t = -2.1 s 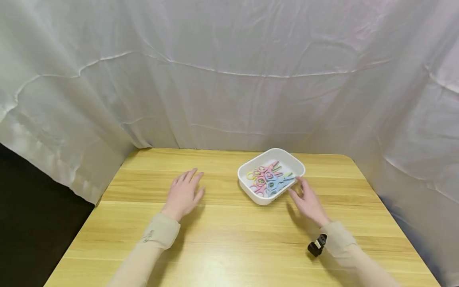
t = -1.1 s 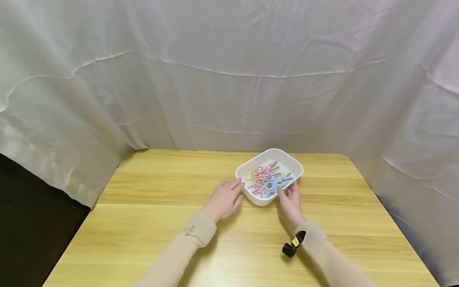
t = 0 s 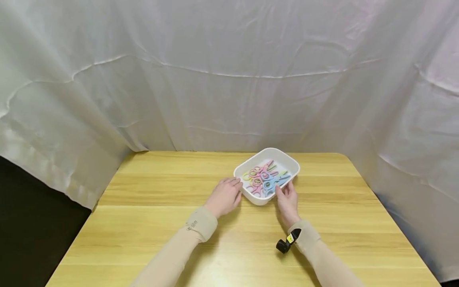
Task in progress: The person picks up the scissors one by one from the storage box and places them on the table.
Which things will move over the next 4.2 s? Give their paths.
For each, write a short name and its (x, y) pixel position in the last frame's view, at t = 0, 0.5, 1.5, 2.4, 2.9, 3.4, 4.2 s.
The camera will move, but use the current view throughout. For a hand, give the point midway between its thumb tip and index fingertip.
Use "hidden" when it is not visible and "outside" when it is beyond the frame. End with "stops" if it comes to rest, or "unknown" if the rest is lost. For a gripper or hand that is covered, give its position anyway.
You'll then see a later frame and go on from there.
white plastic storage box: (267, 176) (261, 176) (241, 181) (230, 189) (227, 192) stops
left hand: (244, 188) (240, 189) (223, 197) (215, 204) (213, 201) (213, 187) (207, 179)
right hand: (284, 181) (279, 180) (260, 182) (250, 187) (248, 190) (249, 189) (247, 178)

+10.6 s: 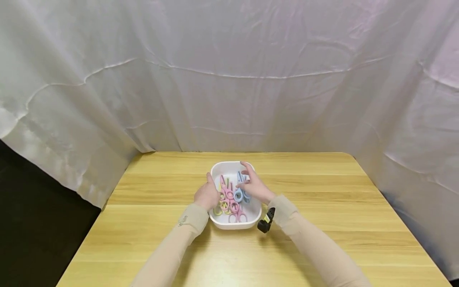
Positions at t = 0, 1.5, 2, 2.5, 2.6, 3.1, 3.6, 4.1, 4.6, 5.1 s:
white plastic storage box: (235, 195) (230, 195) (221, 195) stops
blue scissors: (242, 188) (251, 179) (254, 179) (258, 181) (259, 182) (262, 183) (265, 181) stops
left hand: (214, 183) (209, 183) (201, 182) stops
right hand: (241, 173) (250, 171) (253, 173) (259, 175) (259, 176) (262, 179) (267, 179) stops

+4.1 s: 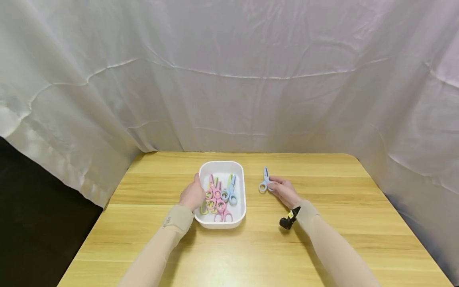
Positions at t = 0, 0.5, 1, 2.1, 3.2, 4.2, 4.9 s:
right hand: (269, 181) (271, 180) (271, 180) (270, 186) (264, 181) (262, 188) (262, 187)

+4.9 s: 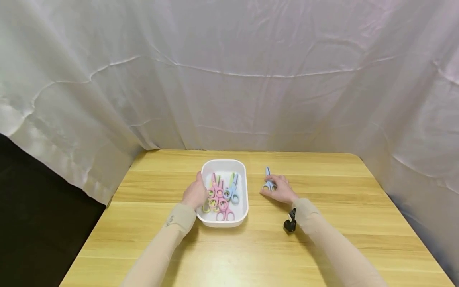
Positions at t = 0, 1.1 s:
right hand: (264, 186) (238, 168)

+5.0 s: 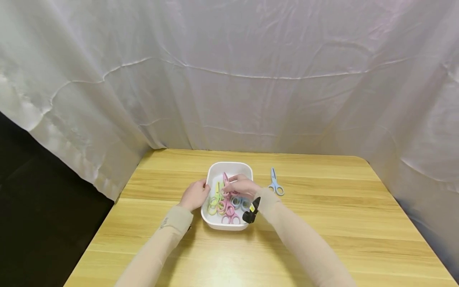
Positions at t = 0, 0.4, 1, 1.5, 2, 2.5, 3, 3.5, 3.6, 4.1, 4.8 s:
pink scissors: (227, 187) (228, 181) (236, 177) (244, 176) (254, 177) (261, 180) (268, 183) (275, 184) (277, 184) (288, 185) (297, 185)
right hand: (226, 186) (228, 183) (236, 178) (245, 177) (253, 178) (259, 181) (267, 184) (274, 185) (276, 185) (286, 185) (295, 185)

